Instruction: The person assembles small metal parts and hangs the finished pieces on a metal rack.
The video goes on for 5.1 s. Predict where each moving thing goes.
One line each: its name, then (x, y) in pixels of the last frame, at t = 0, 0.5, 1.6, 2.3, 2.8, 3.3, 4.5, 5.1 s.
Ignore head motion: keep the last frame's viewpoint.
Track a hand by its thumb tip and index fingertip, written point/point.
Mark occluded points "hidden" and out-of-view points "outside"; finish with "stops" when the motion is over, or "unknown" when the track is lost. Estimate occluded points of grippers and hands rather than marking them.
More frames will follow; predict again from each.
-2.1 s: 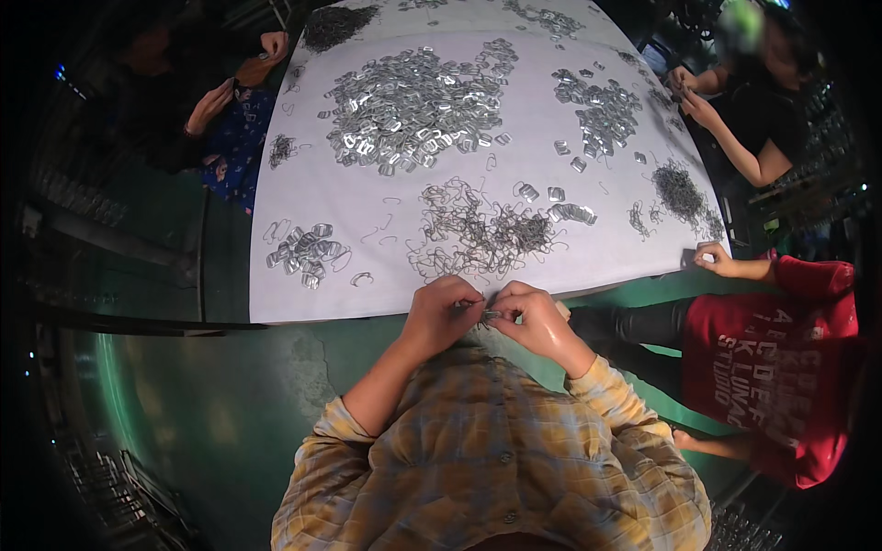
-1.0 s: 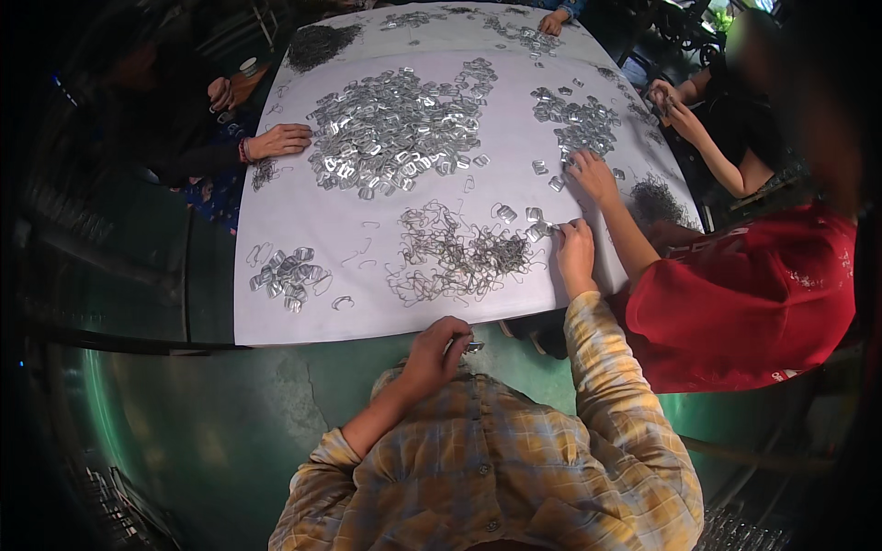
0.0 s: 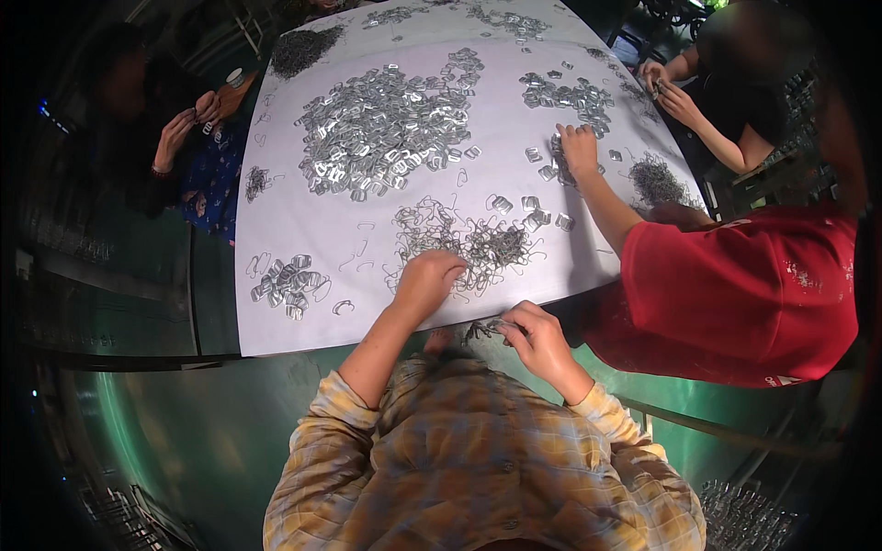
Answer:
chain of metal buckles and wire hooks: (485, 328) (512, 333) (520, 326) (504, 333) (502, 323) (502, 333) stops
silver metal buckle: (564, 222) (564, 222) (564, 222) (565, 226) (524, 311) (518, 324) hidden hidden
left hand: (457, 268)/(461, 262) (454, 225)/(451, 223) (514, 321)/(514, 314) (506, 329)/(507, 323) (501, 317)/(500, 312) (494, 326)/(499, 322) (430, 233)/(428, 233) (437, 228)/(435, 229)
right hand: (504, 327)/(505, 323) (522, 340)/(526, 335) (521, 326)/(524, 322) (566, 225)/(570, 228) (524, 323)/(518, 301) (528, 328)/(523, 311) (525, 337)/(520, 320) (515, 334)/(513, 313)

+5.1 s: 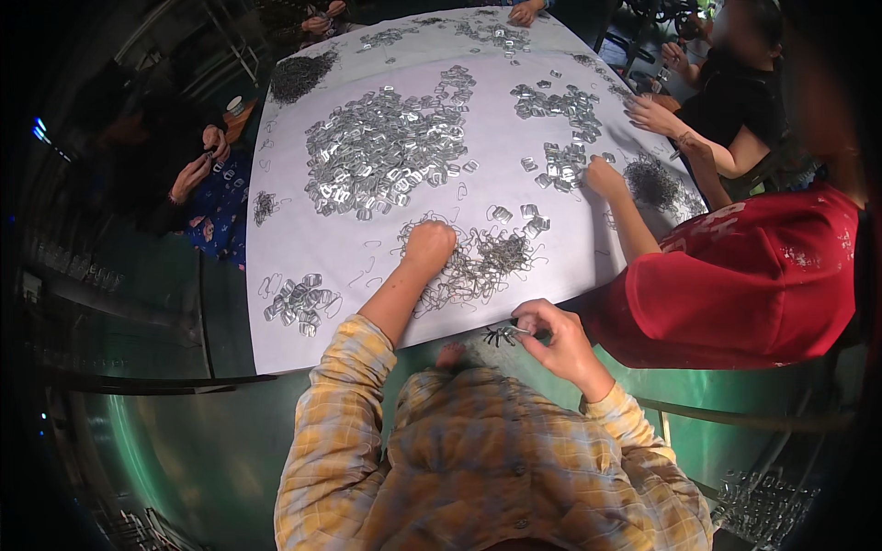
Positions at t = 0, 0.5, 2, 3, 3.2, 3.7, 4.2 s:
chain of metal buckles and wire hooks: (503, 333) (494, 335) (488, 343) (488, 328) (492, 335) stops
silver metal buckle: (540, 223) (540, 223) (545, 223) (497, 314) (503, 324) hidden hidden
left hand: (441, 242)/(439, 242) (489, 313)/(490, 309) (488, 334)/(483, 331) (474, 319)/(473, 316) (431, 270)/(432, 268) (403, 251)/(404, 251) (462, 307)/(462, 303)
right hand: (522, 336)/(519, 315) (512, 330)/(511, 305) (543, 221)/(551, 217) (500, 320)/(507, 313) (505, 332)/(511, 322) (505, 337)/(508, 325) (500, 334)/(499, 315)

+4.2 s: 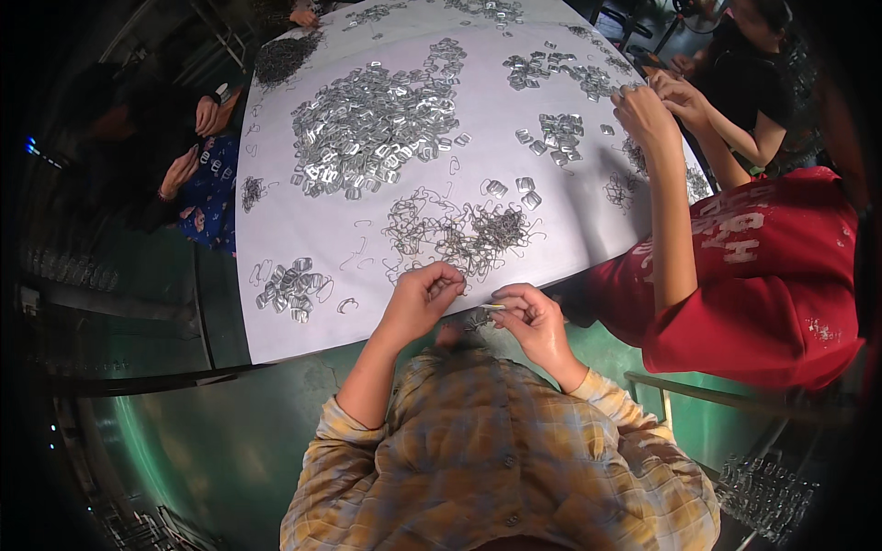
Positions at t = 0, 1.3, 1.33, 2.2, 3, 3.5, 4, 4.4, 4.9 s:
silver metal buckle: (531, 200) (519, 211) (518, 218) (498, 310) hidden hidden hidden hidden hidden
left hand: (457, 287)/(457, 283) (491, 316)/(487, 312) (491, 315)/(487, 311) (426, 269)/(427, 265) (391, 251)/(390, 251) (377, 245)/(376, 244) (265, 261)/(263, 261) (344, 256)/(343, 252) (277, 268)/(276, 266)
right hand: (498, 315)/(496, 295) (522, 220)/(529, 210) (519, 231)/(523, 219) (507, 316)/(495, 284) (502, 317)/(495, 278) (497, 319)/(490, 279) (501, 321)/(496, 283) (502, 321)/(497, 285) (510, 323)/(505, 289)

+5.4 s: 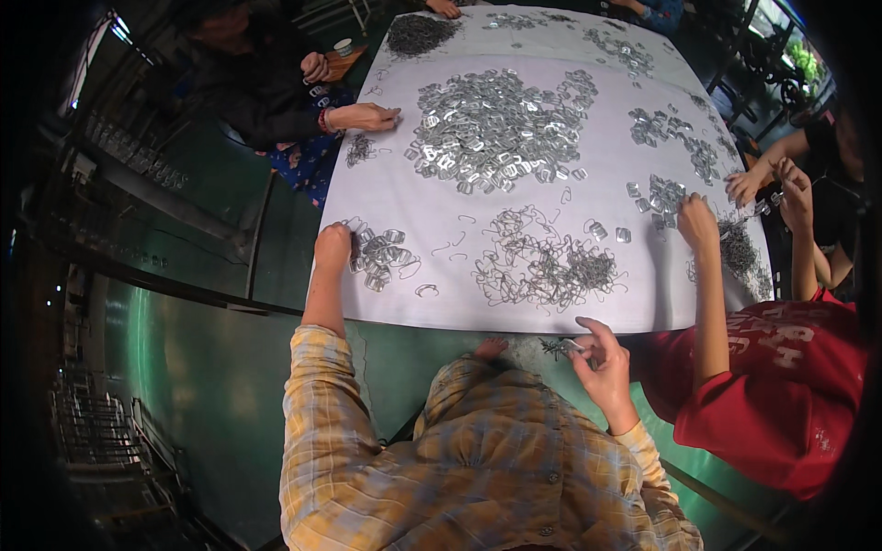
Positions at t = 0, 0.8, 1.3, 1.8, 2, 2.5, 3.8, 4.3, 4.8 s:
chain of metal buckles and wire hooks: (561, 349) (543, 353) (555, 353) (548, 353) (550, 354) (554, 351) (552, 352) (551, 356) (556, 351)
left hand: (345, 232)/(344, 234) (405, 270)/(404, 268) (435, 249)/(435, 248) (441, 241)/(440, 242) (451, 251)/(450, 249) (449, 257)/(448, 256) (442, 215)/(440, 215) (463, 259)/(466, 256) (487, 260)/(488, 261)

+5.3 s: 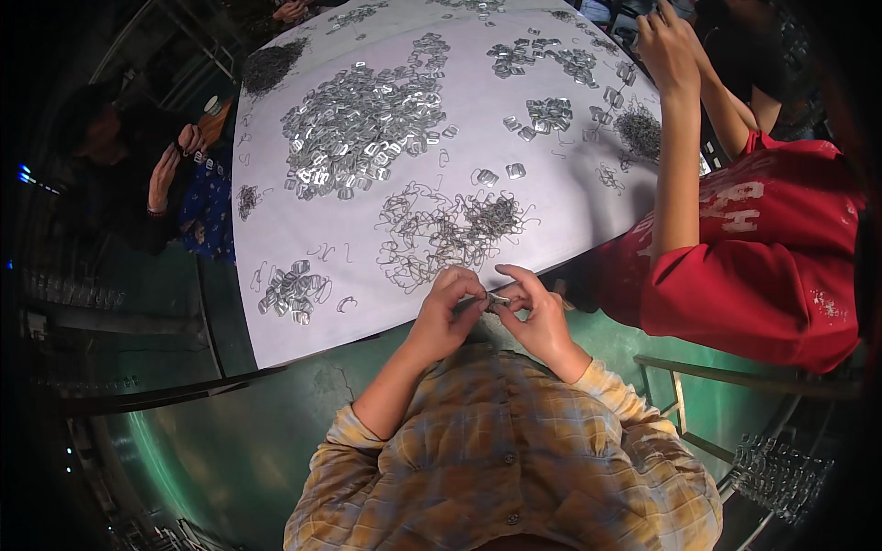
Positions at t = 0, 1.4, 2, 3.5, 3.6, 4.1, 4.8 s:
chain of metal buckles and wire hooks: (492, 303) (476, 295) (480, 310) (468, 310) (474, 306) (468, 307) (463, 303)
silver metal buckle: (515, 171) (487, 266) (476, 299) hidden hidden hidden hidden
silver metal buckle: (485, 178) (485, 178) (485, 178) (485, 178) (485, 178) (505, 194) (461, 256)
left hand: (480, 306)/(479, 297) (481, 295)/(475, 285) (479, 314)/(475, 306) (466, 294)/(461, 292) (469, 297)/(464, 295) (464, 303)/(460, 299) (461, 295)/(455, 292)
right hand: (499, 308)/(500, 268) (500, 278)/(487, 248) (500, 302)/(479, 267) (482, 309)/(472, 269) (483, 309)/(473, 269) (495, 208)/(499, 194) (466, 262)/(463, 247)

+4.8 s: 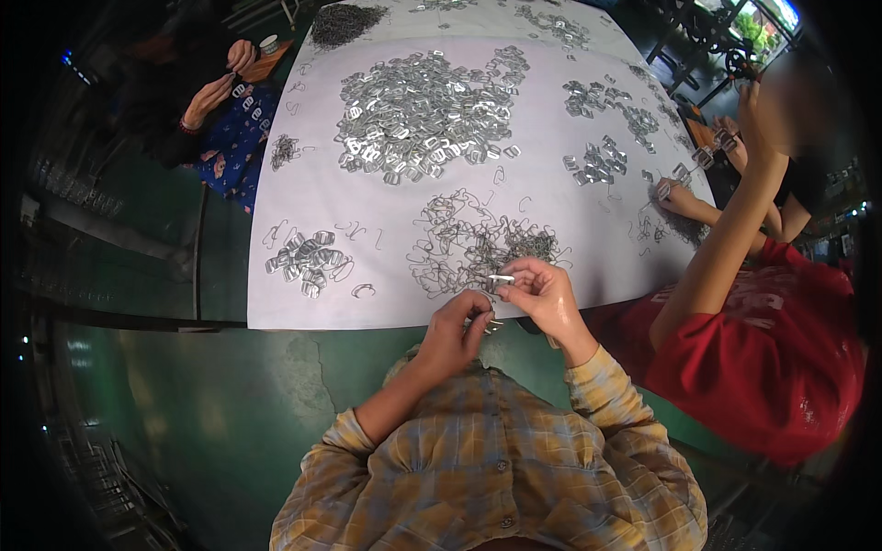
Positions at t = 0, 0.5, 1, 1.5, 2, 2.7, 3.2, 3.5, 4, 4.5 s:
chain of metal buckles and wire hooks: (489, 324) (491, 314) (491, 337) (483, 333) (484, 334) (482, 337) (496, 331) (513, 327) (560, 344) (587, 426)
silver metal buckle: (502, 280) (503, 306) hidden hidden hidden hidden hidden hidden hidden hidden
left hand: (489, 316)/(485, 312) (460, 291)/(463, 285) (436, 255)/(435, 251) (366, 247)/(368, 250) (398, 267)/(399, 263) (384, 249)/(383, 250) (421, 259)/(419, 256) (496, 300)/(497, 296) (570, 329)/(575, 327) (600, 424)/(603, 420)
right hand: (503, 286)/(504, 271) (508, 315)/(509, 302) (516, 331)/(517, 319) (512, 335)/(513, 322) (505, 337)/(506, 322) (505, 342)/(505, 329) (511, 332)/(515, 309) (520, 329)/(531, 304) (565, 357)/(592, 342) (585, 438)/(616, 436)

